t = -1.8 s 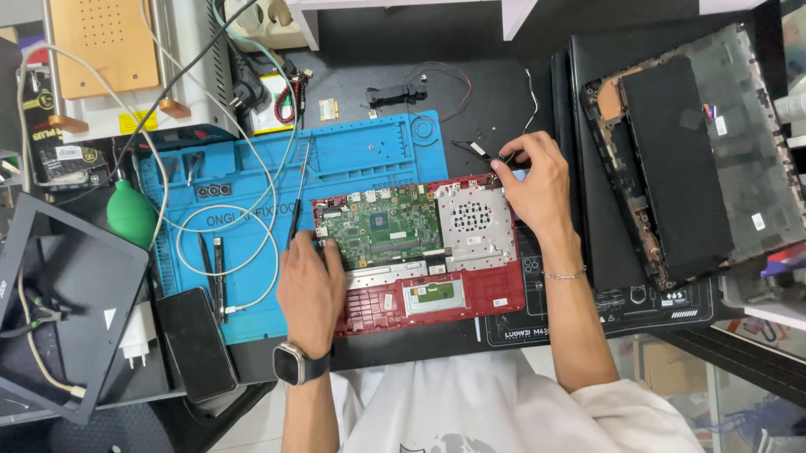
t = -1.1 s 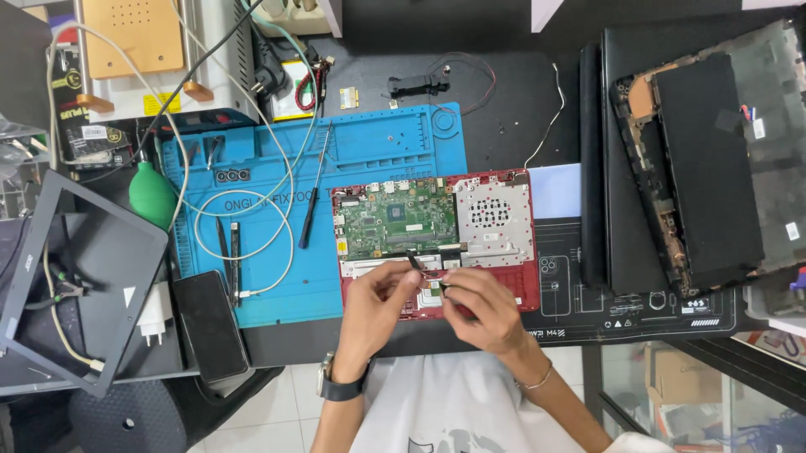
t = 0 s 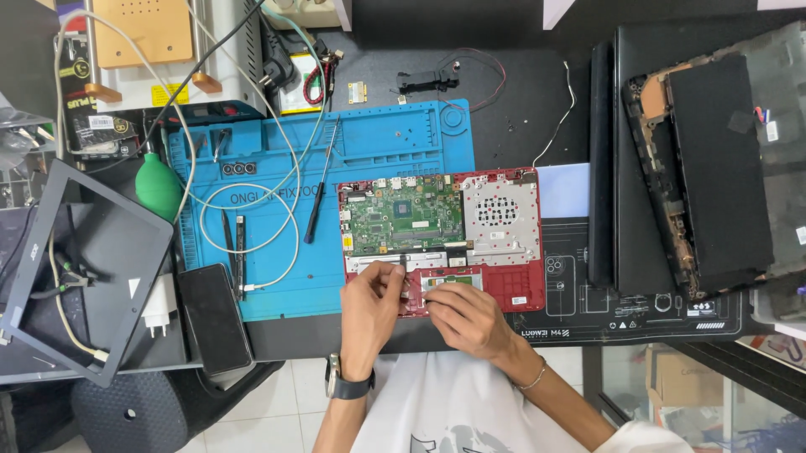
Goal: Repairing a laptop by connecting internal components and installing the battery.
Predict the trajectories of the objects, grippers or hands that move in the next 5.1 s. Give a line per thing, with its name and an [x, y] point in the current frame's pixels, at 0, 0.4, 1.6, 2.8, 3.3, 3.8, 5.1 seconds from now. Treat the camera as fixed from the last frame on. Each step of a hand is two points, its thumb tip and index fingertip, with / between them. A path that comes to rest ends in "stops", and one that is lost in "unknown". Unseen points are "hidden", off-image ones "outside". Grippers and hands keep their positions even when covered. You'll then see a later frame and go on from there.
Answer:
short black ribbon cable: [413, 284] [413, 282] [404, 283] [404, 275] [439, 273] stops
left hand: [400, 268]/[401, 278] [401, 261]/[399, 275] [393, 268]/[397, 281] [400, 274]/[402, 270] [411, 277]/[415, 273] [413, 280]/[416, 275] [414, 285]/[417, 279]
right hand: [432, 309]/[433, 305] [437, 303]/[436, 299] [431, 282]/[422, 268] [480, 292]/[479, 281] [476, 295]/[480, 282] [465, 288]/[465, 273] [457, 280]/[456, 274]

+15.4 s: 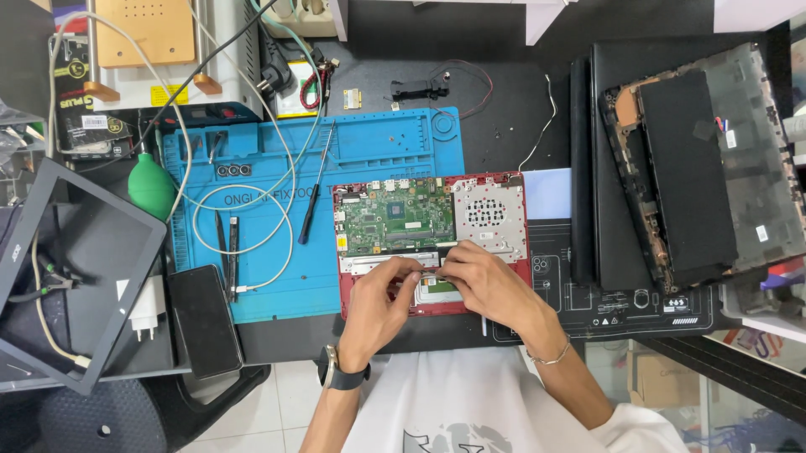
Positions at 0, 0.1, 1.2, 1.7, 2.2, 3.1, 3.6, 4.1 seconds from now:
right hand: [458, 282]/[441, 275] [457, 281]/[439, 272] [447, 282]/[448, 276] [454, 282]/[439, 274] [446, 278]/[445, 275] stops

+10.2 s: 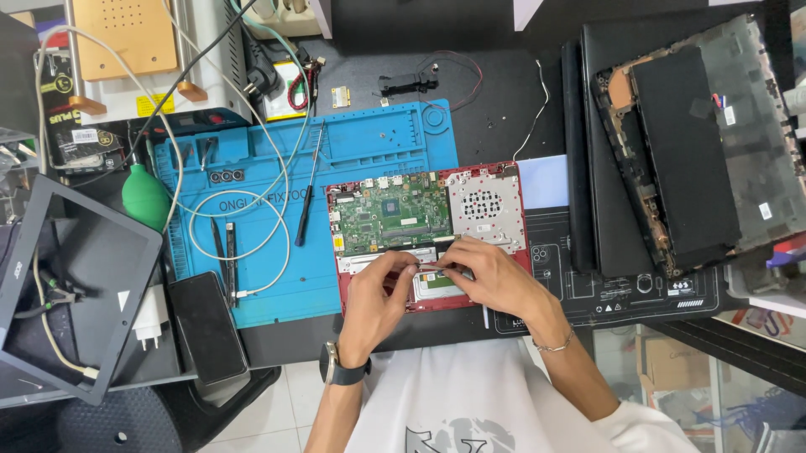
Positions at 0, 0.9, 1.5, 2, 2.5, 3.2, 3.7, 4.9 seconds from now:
short black ribbon cable: [428, 264] [436, 264] [446, 256] [450, 264] stops
left hand: [412, 268]/[412, 261] [433, 278]/[431, 266] [445, 269]/[443, 261] [442, 262]/[438, 262] [439, 264]/[437, 261] stops
right hand: [448, 275]/[443, 266] [444, 270]/[441, 259] [452, 269]/[446, 247] [465, 285]/[457, 275] stops

